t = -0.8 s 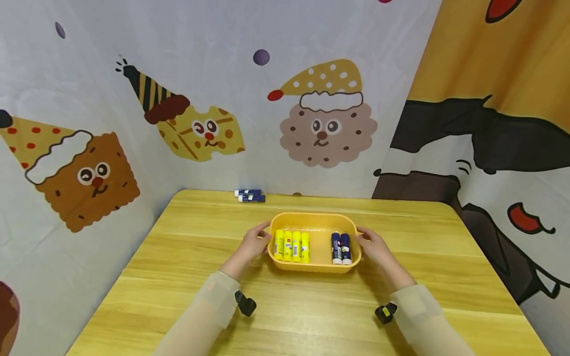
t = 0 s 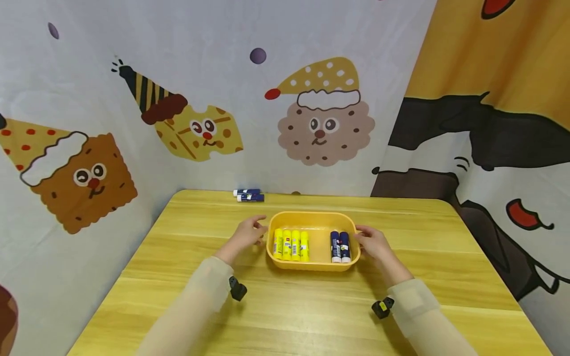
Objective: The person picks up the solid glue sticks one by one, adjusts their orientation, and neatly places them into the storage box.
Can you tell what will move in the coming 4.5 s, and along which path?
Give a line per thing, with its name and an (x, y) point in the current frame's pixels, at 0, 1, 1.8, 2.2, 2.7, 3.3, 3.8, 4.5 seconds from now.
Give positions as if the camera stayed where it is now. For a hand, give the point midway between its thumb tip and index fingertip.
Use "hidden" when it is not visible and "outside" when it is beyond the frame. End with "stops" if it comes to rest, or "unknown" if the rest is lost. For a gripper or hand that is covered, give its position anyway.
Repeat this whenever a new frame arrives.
blue glue stick with white base: (251, 198) (251, 198) (253, 197) (252, 199) (249, 206) (250, 211) (253, 210) (257, 216)
left hand: (268, 222) (256, 206) (263, 204) (258, 206) (253, 208) (249, 216) (255, 206) (259, 206)

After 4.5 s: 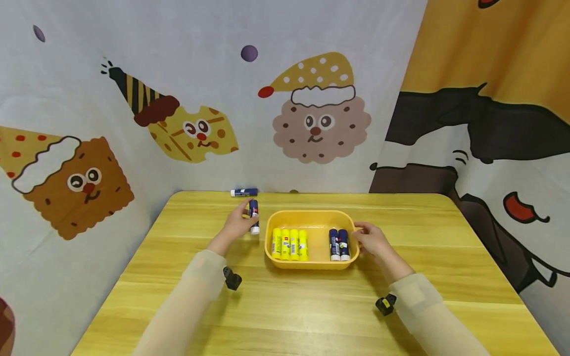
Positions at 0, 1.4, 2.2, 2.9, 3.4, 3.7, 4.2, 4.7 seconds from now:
blue glue stick with white base: (254, 217) (320, 239) (326, 242) stops
left hand: (256, 206) (325, 229) (329, 236) (330, 238) (330, 240) (328, 240) (327, 225) (301, 206)

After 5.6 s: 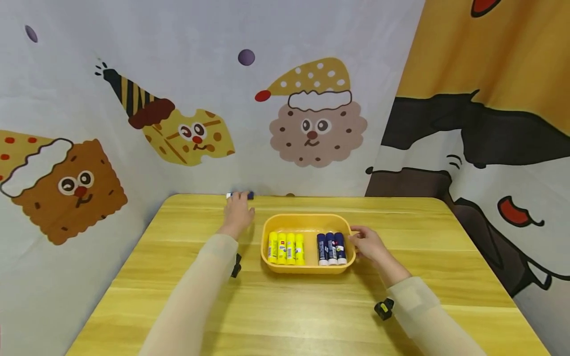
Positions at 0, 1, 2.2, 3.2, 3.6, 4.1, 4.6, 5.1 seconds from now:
blue glue stick with white base: (240, 195) (240, 195) (242, 194) (243, 202) (247, 208) (246, 206) (241, 204) (250, 213)
left hand: (252, 199) (248, 201) (253, 200) (249, 205) (247, 211) (250, 202) (245, 199) (251, 201)

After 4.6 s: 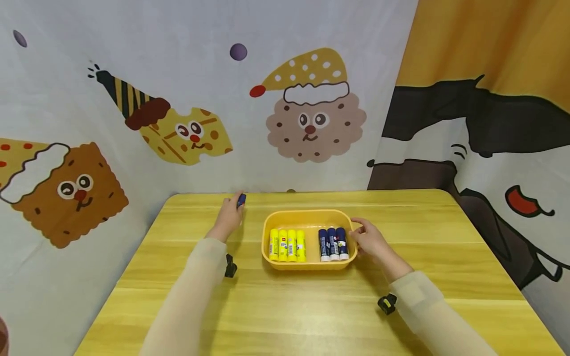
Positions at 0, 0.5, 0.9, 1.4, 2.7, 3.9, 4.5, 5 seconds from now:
blue glue stick with white base: (240, 203) (249, 211) (257, 215) (283, 219) (315, 243) stops
left hand: (244, 197) (250, 199) (257, 202) (287, 207) (322, 234) (319, 239) (292, 215) (263, 230)

